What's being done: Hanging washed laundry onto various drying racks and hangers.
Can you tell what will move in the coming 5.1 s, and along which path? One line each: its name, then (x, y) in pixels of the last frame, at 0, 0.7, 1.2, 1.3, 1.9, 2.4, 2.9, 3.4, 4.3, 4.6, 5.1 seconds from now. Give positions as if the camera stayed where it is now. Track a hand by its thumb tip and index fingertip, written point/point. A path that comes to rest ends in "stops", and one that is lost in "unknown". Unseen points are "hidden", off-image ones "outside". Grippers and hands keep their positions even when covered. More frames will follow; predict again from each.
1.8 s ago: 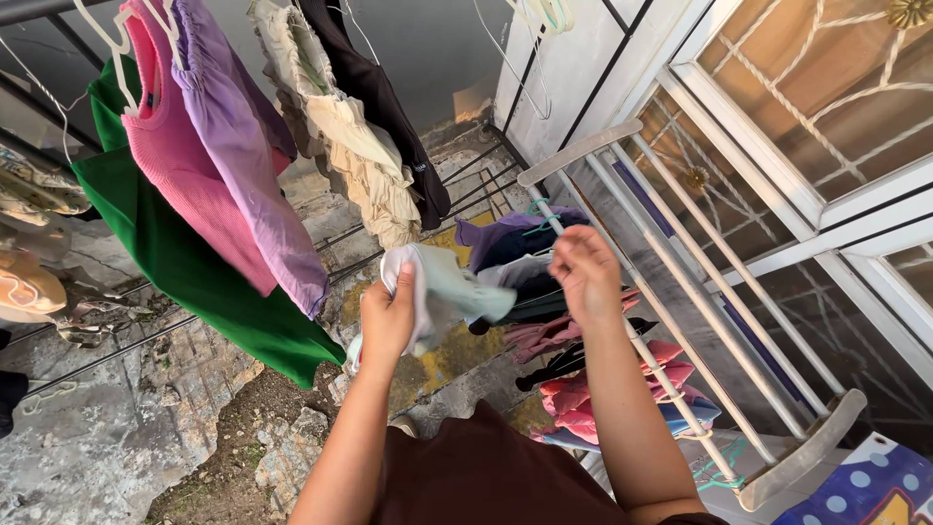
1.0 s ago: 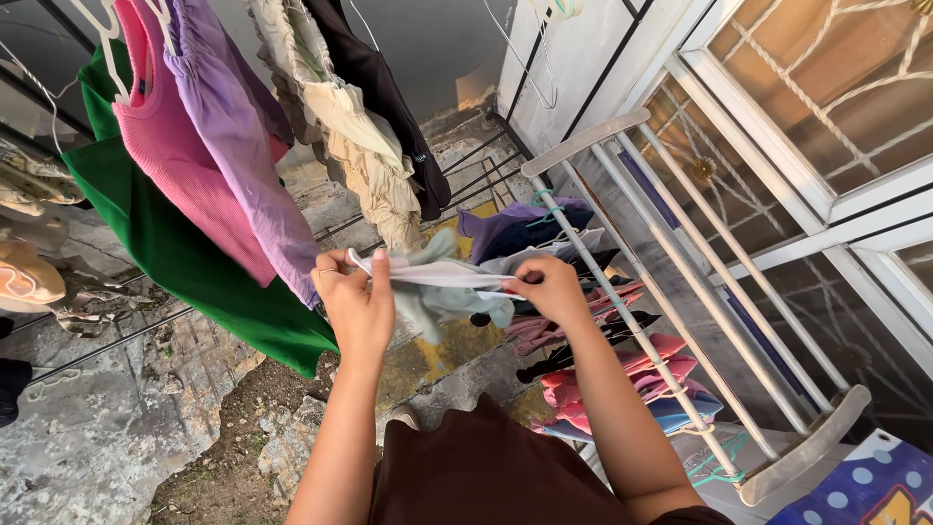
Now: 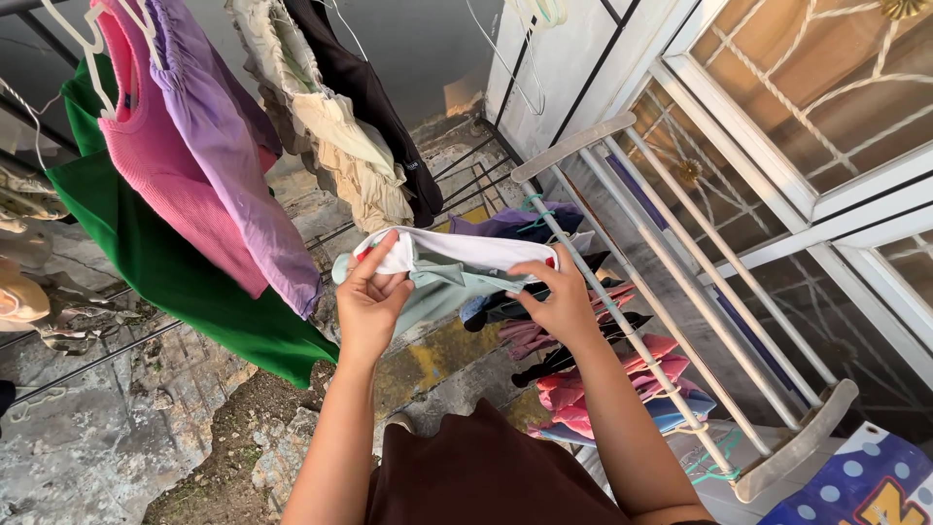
mint green shirt with white collar: (445, 277) (472, 308) (472, 320) (473, 320) (474, 329) (472, 325) (467, 345) (469, 350) (492, 336) (493, 306) (488, 322)
left hand: (409, 283)/(393, 235) (453, 282)/(442, 275) (476, 291)/(474, 280) (475, 289)/(471, 276) (464, 291)/(461, 280) (478, 300)/(476, 285) (477, 295)/(464, 288) (463, 291)/(455, 283) (492, 290)/(490, 294) (493, 276)/(496, 289) (459, 261)/(472, 259)
right hand: (520, 296)/(515, 269) (502, 291)/(510, 284) (490, 295)/(491, 285) (488, 295)/(489, 285) (481, 299)/(484, 289) (489, 296)/(492, 280) (494, 311)/(485, 303) (488, 311)/(475, 308) (506, 331)/(504, 316) (512, 311)/(519, 294) (539, 284)/(534, 283)

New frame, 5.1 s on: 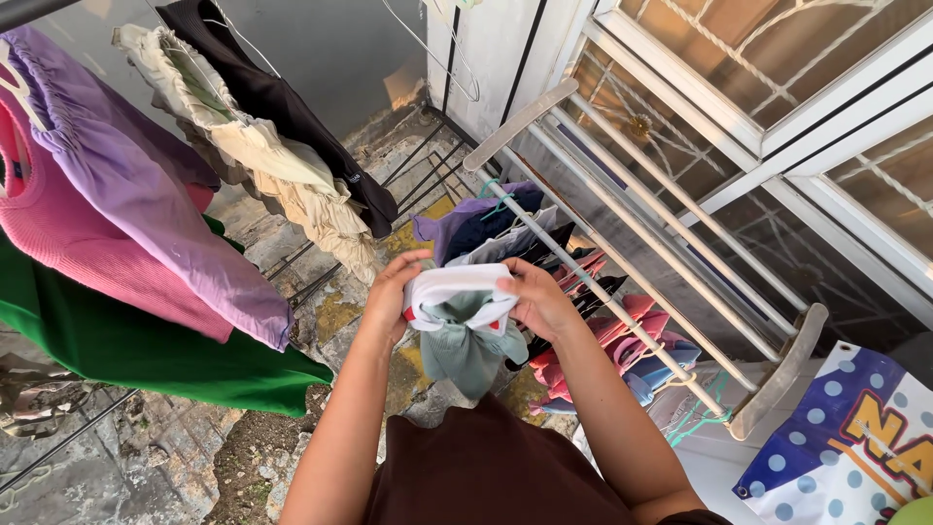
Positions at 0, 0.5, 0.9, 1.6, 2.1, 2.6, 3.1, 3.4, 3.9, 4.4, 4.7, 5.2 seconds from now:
mint green shirt with white collar: (464, 321) (473, 283) (533, 302) (623, 326) (643, 339) (676, 336) (683, 328) (628, 325) (580, 285) (518, 291) (504, 295) (515, 298)
teal plastic hanger: (695, 411) (695, 411) (695, 411) (695, 411) (689, 410) (704, 427) (888, 348) (702, 292) (624, 268) (548, 258) (523, 260) (539, 262)
left hand: (422, 266)/(435, 261) (418, 278)/(415, 270) (504, 269)/(498, 262) (640, 297)/(636, 284) (663, 311)/(659, 300) (693, 308)/(684, 299) (710, 278)/(702, 269) (648, 264)/(648, 260) (561, 242)/(576, 252) (492, 240)/(499, 227) (465, 240)/(449, 232) (528, 274)/(510, 245)
right hand: (506, 273)/(500, 272) (528, 283)/(534, 272) (591, 297)/(594, 287) (725, 405)/(726, 418) (668, 421)/(671, 425) (690, 454)/(696, 453) (792, 401)/(791, 399) (680, 316)/(683, 308) (644, 278)/(645, 273) (575, 277)/(577, 273) (552, 288)/(554, 280) (537, 275)/(546, 267)

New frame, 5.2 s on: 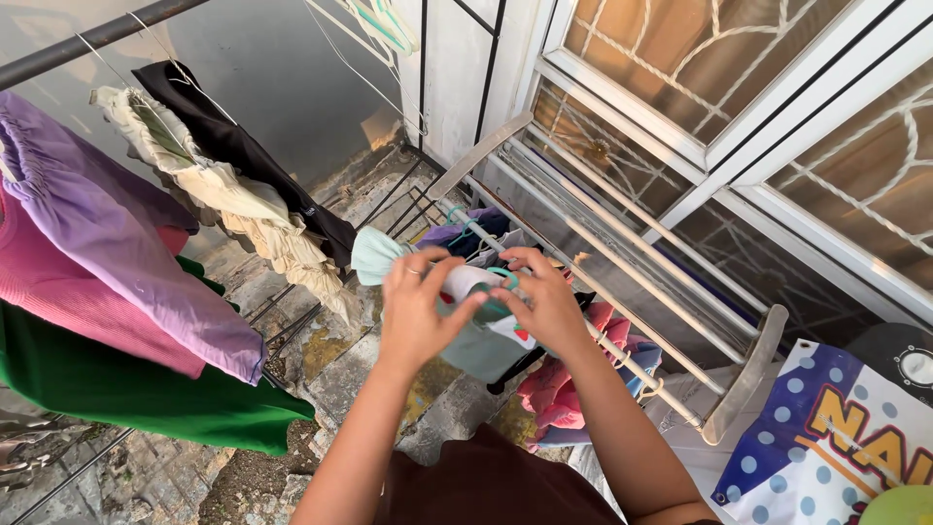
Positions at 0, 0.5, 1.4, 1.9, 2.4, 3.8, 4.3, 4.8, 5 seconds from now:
mint green shirt with white collar: (474, 321) (489, 304) (358, 159) (298, 110) (302, 97) stops
teal plastic hanger: (493, 284) (485, 282) (328, 98) (258, 19) (270, 30) hidden hidden hidden hidden
left hand: (481, 296)/(462, 269) (456, 285)/(455, 271) (272, 200)/(262, 178) (231, 222)/(222, 193) (273, 237)/(234, 192) outside outside outside outside
right hand: (495, 297)/(504, 289) (495, 280)/(498, 266) (377, 138)/(385, 115) (300, 62)/(301, 36) (330, 137)/(351, 88) outside outside outside outside

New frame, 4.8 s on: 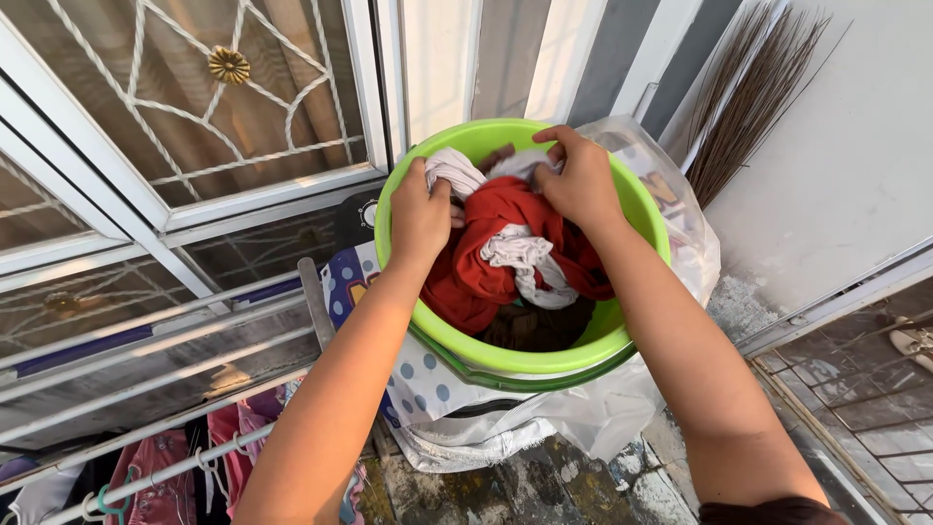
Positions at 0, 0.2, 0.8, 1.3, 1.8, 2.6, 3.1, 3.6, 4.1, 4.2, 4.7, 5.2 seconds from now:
white underwear: (525, 163) (534, 125) (508, 253) (538, 196) (559, 216) (558, 201) (564, 142) (386, 301) outside outside outside outside
off-white crumpled garment: (455, 172) (447, 169) (542, 296) (529, 256) (511, 216) (514, 174) (464, 206) (473, 196) (473, 196) (473, 196) hidden hidden
red garment: (493, 241) (490, 250) (477, 292) (478, 283) (480, 284) (517, 281) (517, 281) (517, 281) (517, 281) (517, 281) hidden hidden
left hand: (443, 182)/(435, 165) (437, 177)/(429, 155) (487, 241)/(469, 178) (455, 219)/(442, 216) (432, 240)/(433, 233) (474, 220)/(472, 192) (446, 268)/(445, 216) (359, 331)/(326, 284) outside outside outside outside
right hand: (543, 167)/(541, 141) (575, 126)/(571, 117) (511, 288)/(507, 248) (540, 195)/(530, 188) (544, 168)/(539, 144) (589, 121)/(579, 121) (608, 135)/(624, 106) (453, 295)/(428, 243) (294, 494)/(266, 488) (263, 521)/outside outside outside

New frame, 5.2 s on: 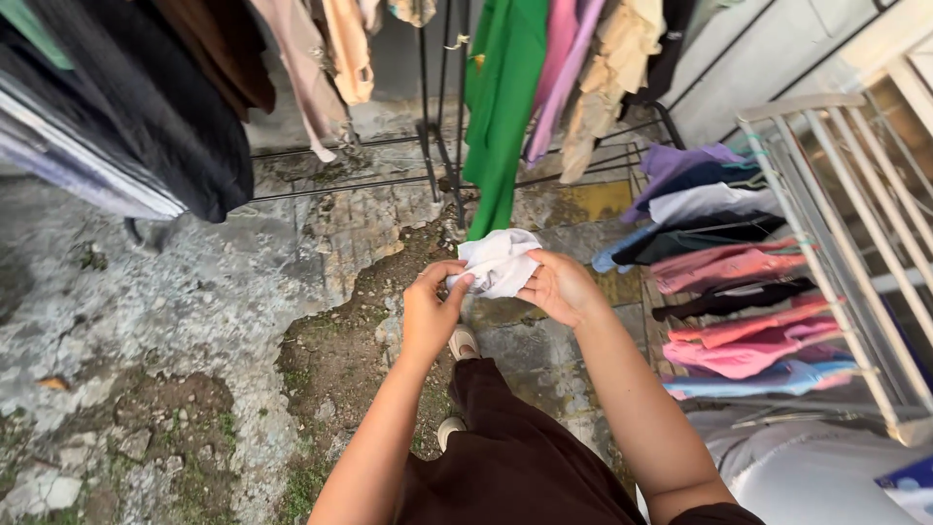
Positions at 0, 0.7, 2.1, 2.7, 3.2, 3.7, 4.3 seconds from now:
white underwear: (497, 262) (445, 174) (372, 69) (389, 68) (397, 92) (381, 90) (382, 94)
left hand: (472, 277)/(464, 271) (428, 179)/(443, 176) (351, 3)/(377, 12) (348, 36)/(352, 31) (363, 74)/(375, 83) (315, 56)/(339, 63) (348, 84)/(335, 78)
right hand: (532, 249)/(512, 248) (455, 146)/(433, 123) (404, 120)/(414, 106) (435, 65)/(428, 59) (415, 61)/(409, 49) (432, 52)/(407, 59) (430, 68)/(436, 70)

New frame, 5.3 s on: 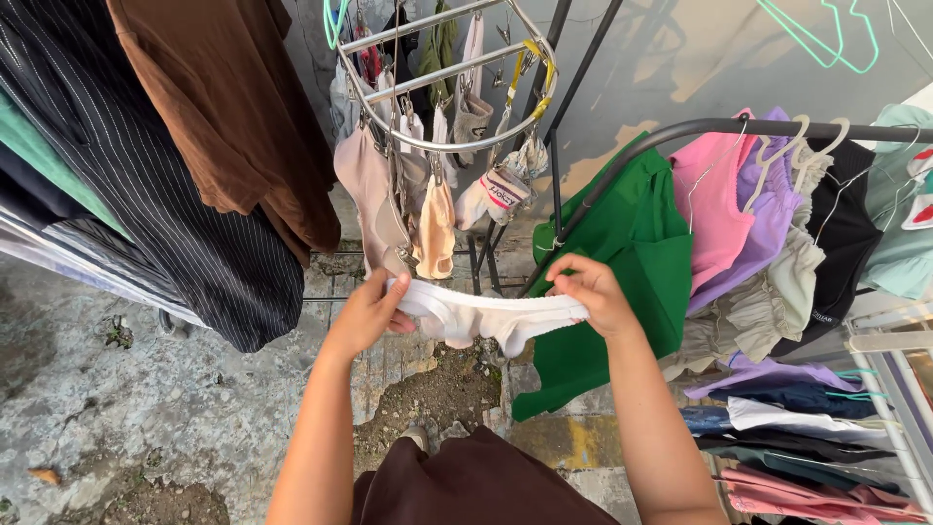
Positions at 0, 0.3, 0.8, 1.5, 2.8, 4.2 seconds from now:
white underwear: (481, 316) (460, 312) (510, 298) (487, 319) (426, 315) (415, 257)
round metal clip hanger with socks: (445, 66) (445, 66) (445, 66) (445, 66) (428, 82) (423, 87)
left hand: (410, 285)/(398, 296) (386, 276)/(387, 276) (463, 314)/(464, 306) (427, 339)/(400, 303) (413, 277)/(406, 267) (429, 223)/(409, 191)
right hand: (563, 279)/(557, 278) (522, 280)/(524, 281) (477, 256)/(469, 250) (516, 224)/(513, 216) (469, 186)/(479, 148) (460, 169)/(475, 156)

